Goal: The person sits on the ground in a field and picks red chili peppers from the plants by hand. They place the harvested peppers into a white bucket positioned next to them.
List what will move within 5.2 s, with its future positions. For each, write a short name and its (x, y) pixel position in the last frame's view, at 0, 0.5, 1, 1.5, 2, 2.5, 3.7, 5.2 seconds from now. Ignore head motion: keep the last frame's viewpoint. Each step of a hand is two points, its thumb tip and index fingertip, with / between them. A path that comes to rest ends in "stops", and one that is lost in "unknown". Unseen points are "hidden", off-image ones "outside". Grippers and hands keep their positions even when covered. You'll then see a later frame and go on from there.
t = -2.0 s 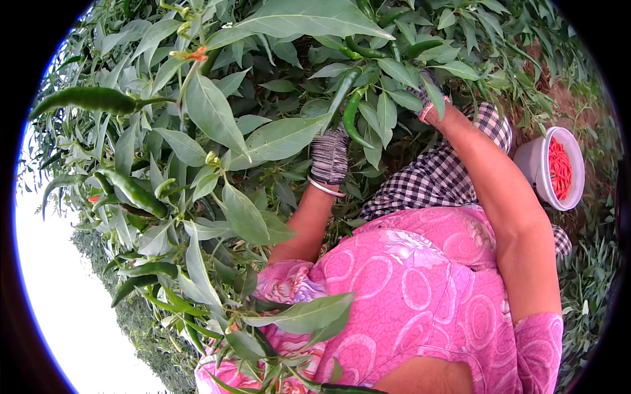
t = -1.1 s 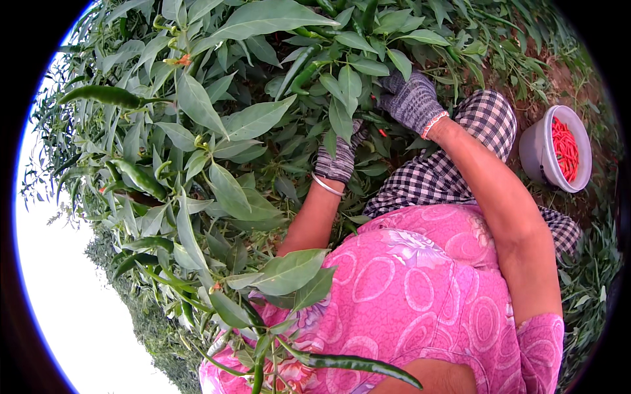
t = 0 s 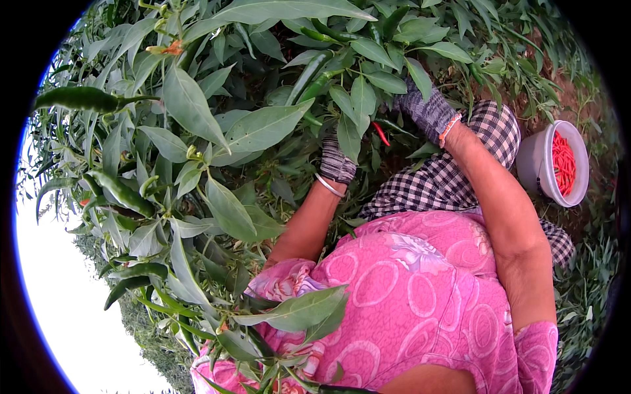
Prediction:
small bunch of red chili peppers: hidden (399, 106) (391, 115) (386, 119) (388, 116) (399, 107) hidden hidden
left hand: (358, 116)/(356, 104) (322, 99)/(335, 87) (342, 108)/(349, 98) (346, 109)/(347, 96) (347, 109)/(352, 96) (357, 116)/(350, 98) outside (502, 112)/(495, 84)
right hand: (389, 98)/(384, 75) (374, 119)/(368, 108) (372, 119)/(388, 115) (375, 125)/(383, 117) (382, 120)/(388, 111) (411, 112)/(412, 108) (557, 175)/(558, 167) (414, 1)/(412, 3)

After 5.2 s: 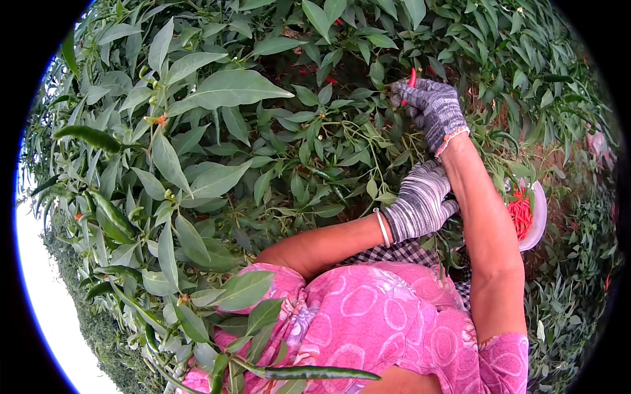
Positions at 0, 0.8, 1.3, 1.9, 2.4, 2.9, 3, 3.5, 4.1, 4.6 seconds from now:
red chili pepper: (411, 81) (373, 140) (352, 173) (347, 176) (346, 169) (347, 165) (347, 165) (347, 161) (354, 154) (360, 165)
left hand: (457, 204)/(458, 176) (401, 156)/(406, 151) (341, 78)/(334, 73) (309, 64)/(313, 66) (301, 69)/(308, 69) (305, 79)/(303, 83) (315, 76)/(313, 83) (282, 49)/(284, 52) (308, 31)/(313, 32) (300, 68)/(308, 65)
right hand: (401, 87)/(398, 87) (365, 180)/(359, 174) (365, 170)/(360, 168) (357, 175)/(354, 169) (356, 171)/(354, 163) (346, 178)/(343, 173) (353, 175)/(351, 169) (358, 162)/(358, 158) (370, 154)/(366, 150) (367, 168)/(359, 161)

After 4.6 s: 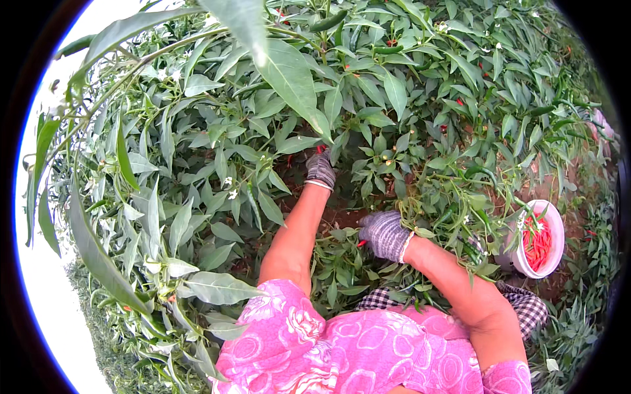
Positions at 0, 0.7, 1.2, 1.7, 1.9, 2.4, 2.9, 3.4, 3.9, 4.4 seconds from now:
red chili pepper: (362, 243) (365, 252) (363, 251) (392, 255) (510, 250) hidden hidden hidden hidden hidden
handful of red chili peppers: (320, 150) (320, 135) (319, 118) (352, 167) (560, 232) hidden hidden hidden hidden hidden
left hand: (307, 151)/(313, 147) (313, 94)/(318, 95) (328, 116)/(328, 114) (374, 159)/(379, 167) (570, 227)/(560, 220) (597, 244)/(595, 225) (507, 150)/(491, 131) (391, 265)/(373, 258) (432, 150)/(426, 145) (428, 121)/(426, 116)
right hand: (368, 245)/(361, 239) (377, 250)/(369, 244) (375, 249)/(367, 245) (399, 258)/(390, 248) (505, 265)/(501, 249) (565, 247)/(573, 241) (551, 242)/(552, 234) (449, 202)/(453, 173) (384, 210)/(396, 183) (395, 208)/(408, 179)

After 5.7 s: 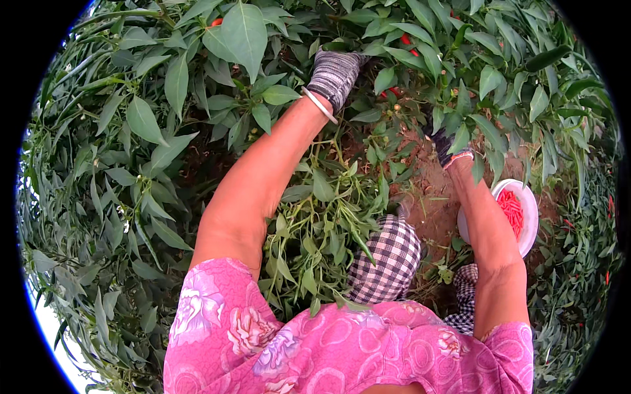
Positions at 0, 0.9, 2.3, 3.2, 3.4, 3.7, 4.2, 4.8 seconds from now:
handful of red chili peppers: hidden hidden (151, 210) (133, 233) (137, 199) (154, 180) (168, 180) (162, 173)
left hand: (361, 63)/(362, 59) (363, 68)/(368, 59) (174, 218)/(173, 211) (159, 234)/(159, 227) (141, 248)/(134, 243) (141, 209)/(140, 199) (142, 174)/(140, 172) (146, 182)/(147, 177)
right hand: (428, 114)/(424, 117) (455, 126)/(453, 124) (151, 218)/(154, 209) (130, 238)/(131, 235) (126, 196)/(126, 195) (144, 172)/(142, 170) (154, 174)/(155, 170) (144, 163)/(150, 160)

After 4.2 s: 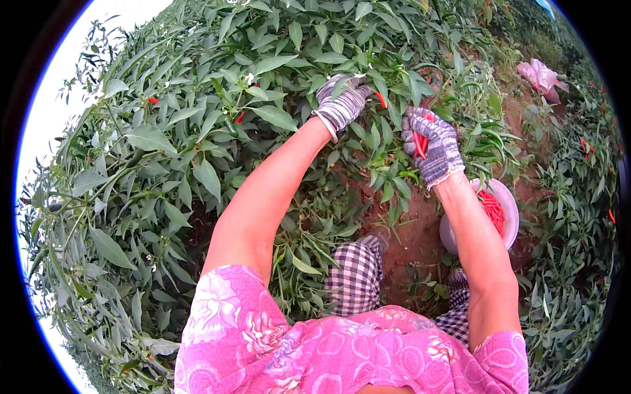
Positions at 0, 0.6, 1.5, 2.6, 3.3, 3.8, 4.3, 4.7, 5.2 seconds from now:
handful of red chili peppers: (421, 140) (412, 122) (400, 99) (475, 226) hidden hidden hidden hidden hidden
leafy chili branch with green peppers: hidden hidden hidden (166, 154) (109, 162) (186, 296) (203, 305) (207, 305) (209, 302)
orange-red chili pepper: hidden hidden hidden hidden hidden hidden (205, 227) (215, 219) (200, 201)
left hand: (372, 91)/(362, 84) (358, 101)/(359, 97) (366, 111)/(361, 100) (217, 196)/(215, 193) (119, 184)/(102, 183) (189, 289)/(177, 280) (218, 303)/(205, 294) (225, 305)/(215, 297) (228, 306)/(222, 298)
right hand: (414, 116)/(410, 111) (380, 84)/(384, 86) (386, 102)/(395, 101) (474, 235)/(476, 225) (157, 236)/(135, 224) (195, 210)/(187, 205) (209, 218)/(200, 209) (214, 207)/(203, 205) (203, 207)/(206, 196)

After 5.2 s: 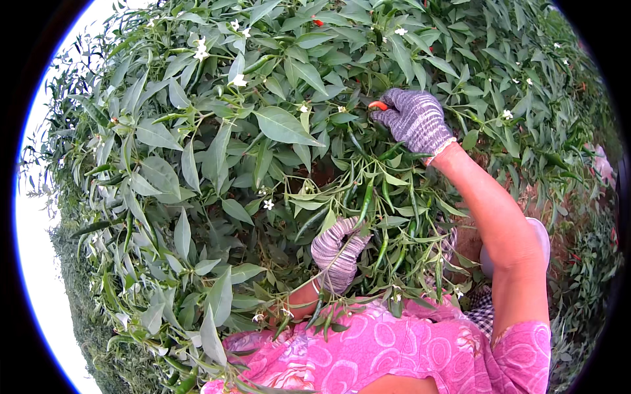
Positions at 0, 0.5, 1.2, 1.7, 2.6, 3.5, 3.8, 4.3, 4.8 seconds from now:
leafy chili branch with green peppers: (360, 222) (363, 224) (431, 237) (442, 244) (461, 251) (396, 243) stops
orange-red chili pepper: (378, 106) (403, 119) (512, 186) (493, 205) hidden hidden hidden hidden hidden
red chili pepper: hidden hidden hidden hidden hidden (405, 92) (404, 92) (400, 83) (461, 9)
left hand: (365, 235)/(360, 223) (367, 236)/(360, 225) (450, 220)/(456, 198) (454, 228)/(455, 218) (470, 266)/(479, 253) (407, 102)/(391, 94) (401, 113)/(388, 95) (399, 98)/(381, 89) (474, 13)/(470, 14)
right hand: (381, 115)/(387, 106) (392, 134)/(395, 126) (490, 197)/(487, 182) (474, 210)/(481, 205) (460, 121)/(453, 97) (363, 210)/(361, 196) (362, 210)/(360, 194) (360, 212)/(358, 196) (364, 217)/(364, 205)

